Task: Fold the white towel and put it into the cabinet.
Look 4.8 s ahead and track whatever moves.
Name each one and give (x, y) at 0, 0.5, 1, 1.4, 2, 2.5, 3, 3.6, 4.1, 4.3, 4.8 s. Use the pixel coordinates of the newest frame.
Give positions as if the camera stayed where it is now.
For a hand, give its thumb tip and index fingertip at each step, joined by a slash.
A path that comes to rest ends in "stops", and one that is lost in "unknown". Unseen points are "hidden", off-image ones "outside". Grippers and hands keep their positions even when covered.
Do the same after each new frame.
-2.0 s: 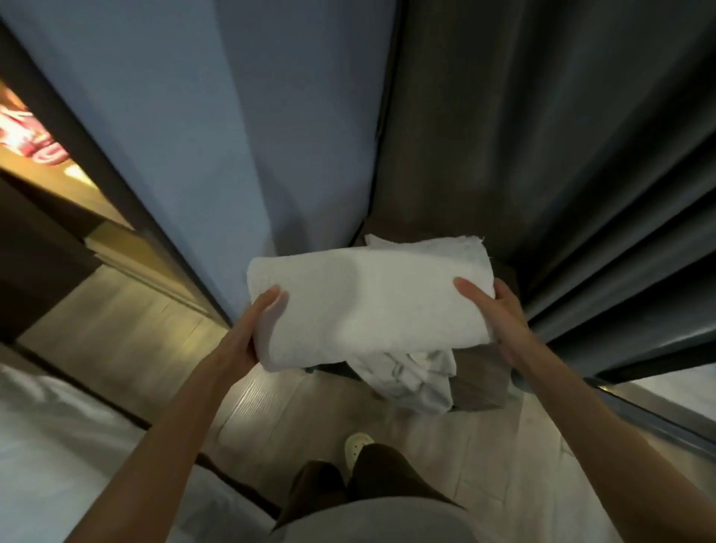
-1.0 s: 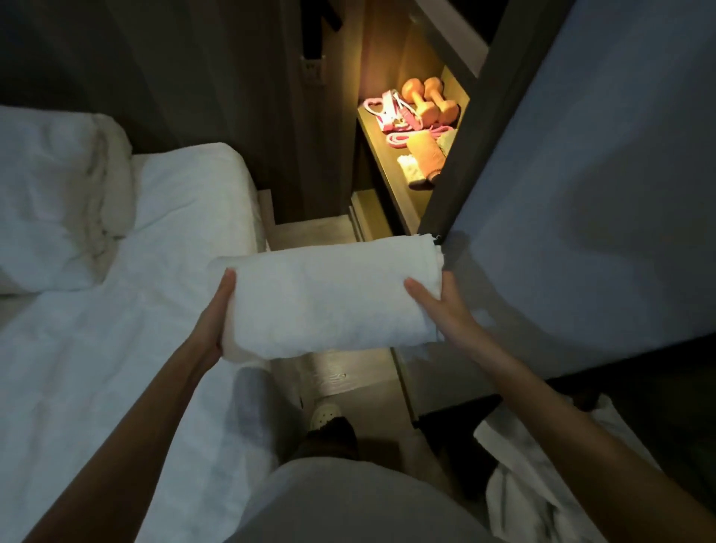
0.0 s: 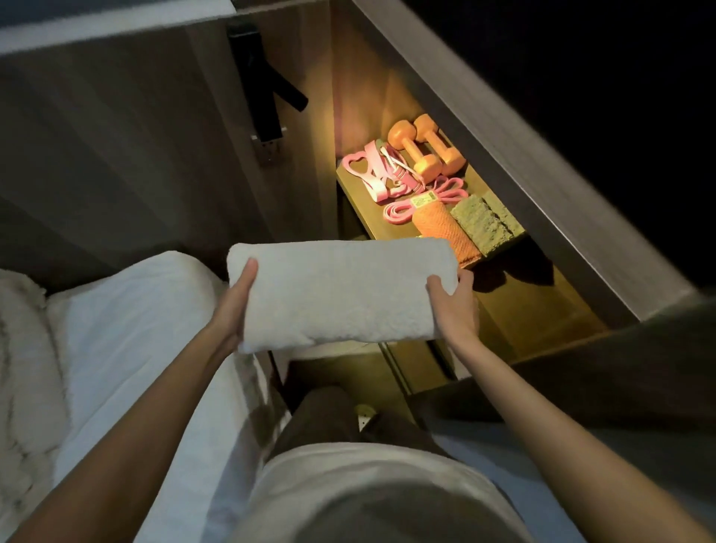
folded white towel: (345, 292) (381, 261) (388, 302) (403, 315) (462, 309) (469, 303) (481, 304) stops
left hand: (258, 259)/(270, 282) (340, 220)/(345, 235) (358, 288)/(363, 290) (380, 311)/(379, 311) (460, 326)/(455, 321) (439, 279)/(448, 309) (483, 295)/(484, 316) (472, 300)/(491, 284) (472, 306)/(490, 295) stops
right hand: (431, 275)/(447, 270) (468, 267)/(486, 284) (468, 306)/(470, 312) (441, 326)/(465, 322) (467, 358)/(479, 342) (434, 341)/(455, 310) (452, 345)/(475, 323) (450, 335)/(480, 315) (484, 329)/(492, 322) (499, 309)/(519, 297) (484, 319)/(508, 307)

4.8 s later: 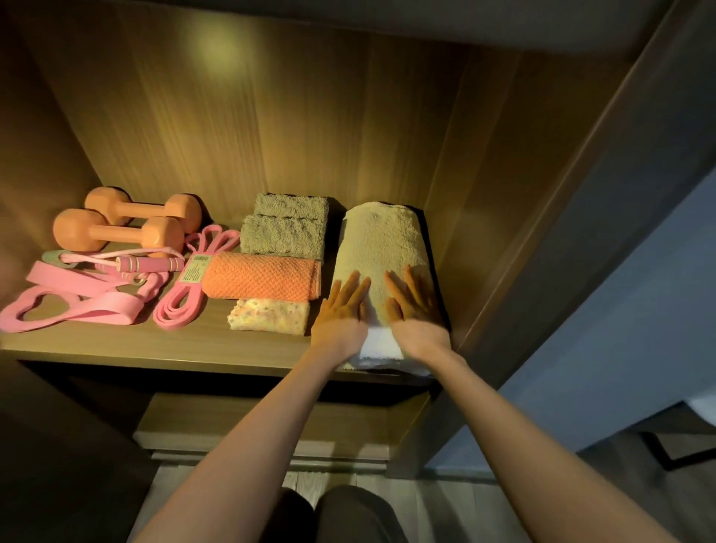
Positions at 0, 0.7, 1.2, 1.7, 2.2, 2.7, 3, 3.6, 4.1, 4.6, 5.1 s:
loose white towel: outside outside outside outside outside outside outside outside outside (703, 367) outside
left hand: (367, 305)/(366, 276) (368, 307)/(366, 275) (369, 274)/(371, 243) (519, 252)/(514, 204) outside outside outside outside outside outside outside
right hand: (391, 300)/(393, 270) (389, 323)/(391, 291) (412, 296)/(408, 295) (624, 267)/(585, 201) outside outside outside outside outside outside outside

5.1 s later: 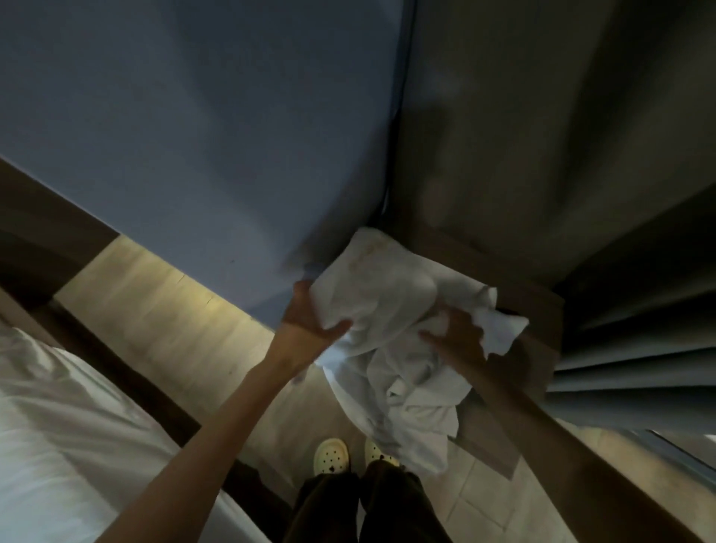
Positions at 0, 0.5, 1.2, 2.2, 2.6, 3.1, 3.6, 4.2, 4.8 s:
loose white towel: (392, 336) (399, 345) (466, 343) (442, 323) (428, 373) (422, 390) (419, 401) (418, 409) (423, 409)
left hand: (344, 315)/(318, 284) (311, 320)/(322, 287) (615, 177)/(555, 90) (457, 140)/(472, 78) (344, 106)/(363, 59) (509, 180)/(522, 137) (490, 213)/(517, 209) (491, 198)/(480, 217) (513, 166)/(500, 190)
right hand: (410, 323)/(437, 305) (459, 348)/(477, 346) outside (689, 183)/(646, 207) (707, 163)/(667, 175) (522, 200)/(527, 177) (515, 255)/(557, 172) (578, 252)/(593, 196) (553, 259)/(548, 231)

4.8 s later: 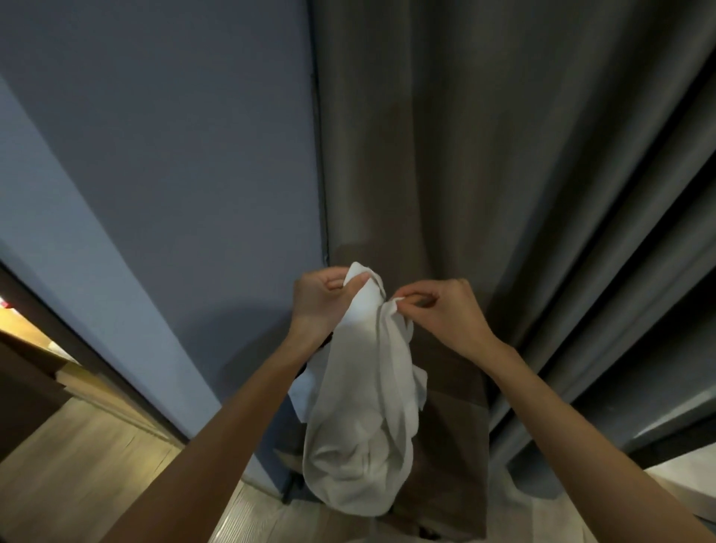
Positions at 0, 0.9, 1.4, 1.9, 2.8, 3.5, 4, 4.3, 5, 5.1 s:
loose white towel: (360, 394) (360, 383) (359, 388) (400, 317) (416, 325) (494, 446) (455, 439) (415, 446) (408, 422) (408, 419)
left hand: (368, 272)/(366, 281) (380, 283)/(366, 272) (383, 274)/(360, 257) (372, 301)/(368, 301) (320, 146)/(334, 125) (333, 270)/(340, 261) (298, 278)/(285, 282) (319, 253)/(335, 261) (353, 233)/(358, 238) (345, 234)/(349, 239)
right hand: (395, 304)/(391, 295) (376, 270)/(386, 266) (383, 261)/(378, 257) (483, 112)/(479, 107) (643, 236)/(657, 228) (688, 275)/(677, 254) (609, 270)/(604, 260) (539, 352)/(551, 347) (417, 394)/(428, 364) (448, 389)/(446, 361)

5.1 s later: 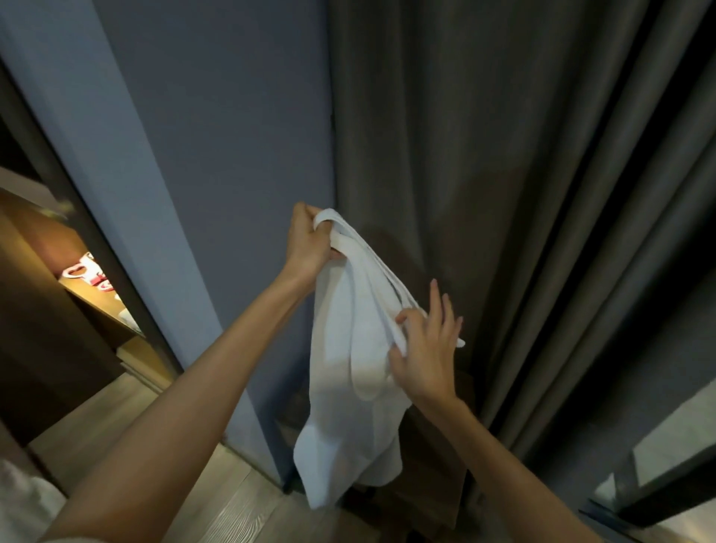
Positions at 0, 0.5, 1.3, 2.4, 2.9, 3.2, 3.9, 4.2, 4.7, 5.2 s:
loose white towel: (356, 356) (343, 353) (323, 306) (355, 280) (344, 281) (291, 320) (302, 333) (322, 333) (333, 318) (366, 297)
left hand: (322, 218)/(320, 219) (306, 217)/(314, 212) (229, 161)/(240, 161) (244, 141)/(254, 139) (227, 140)/(237, 143) (285, 169)/(294, 172) (287, 185)/(288, 174) (328, 191)/(320, 178) (305, 174)/(308, 171) (249, 135)/(265, 142)
right hand: (395, 346)/(395, 323) (418, 368)/(412, 364) (433, 277)/(422, 279) (468, 167)/(449, 166) (511, 125)/(498, 175) (397, 250)/(401, 258) (333, 287)/(360, 270) (314, 320)/(398, 265) (456, 312)/(460, 314) (511, 190)/(498, 194)

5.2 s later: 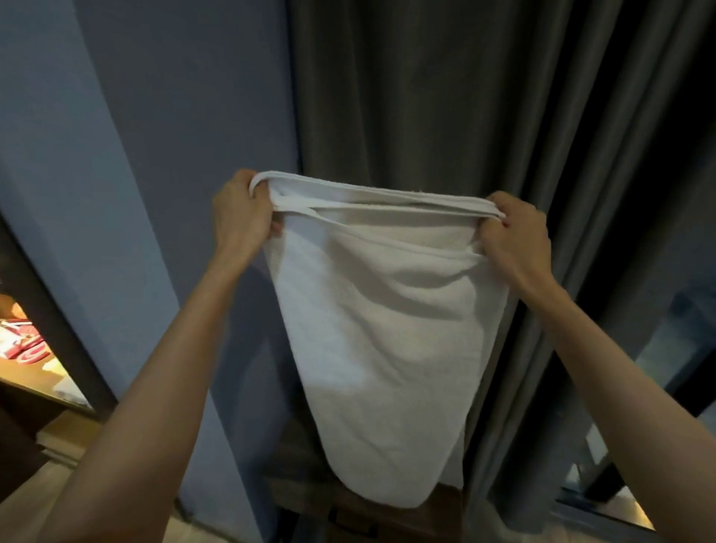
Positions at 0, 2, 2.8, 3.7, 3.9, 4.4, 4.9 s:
loose white towel: (380, 325) (372, 417) (367, 458) (362, 474) (355, 487) (342, 503) (330, 489)
left hand: (254, 185)/(267, 190) (341, 341)/(336, 335) (337, 469)/(345, 456) (342, 531)/(349, 503) outside/(359, 517) (319, 494)/(320, 487) (266, 444)/(269, 435)
right hand: (493, 221)/(482, 225) (425, 362)/(423, 348) (410, 521)/(425, 515) outside outside (362, 481)/(360, 468) outside/(406, 541)

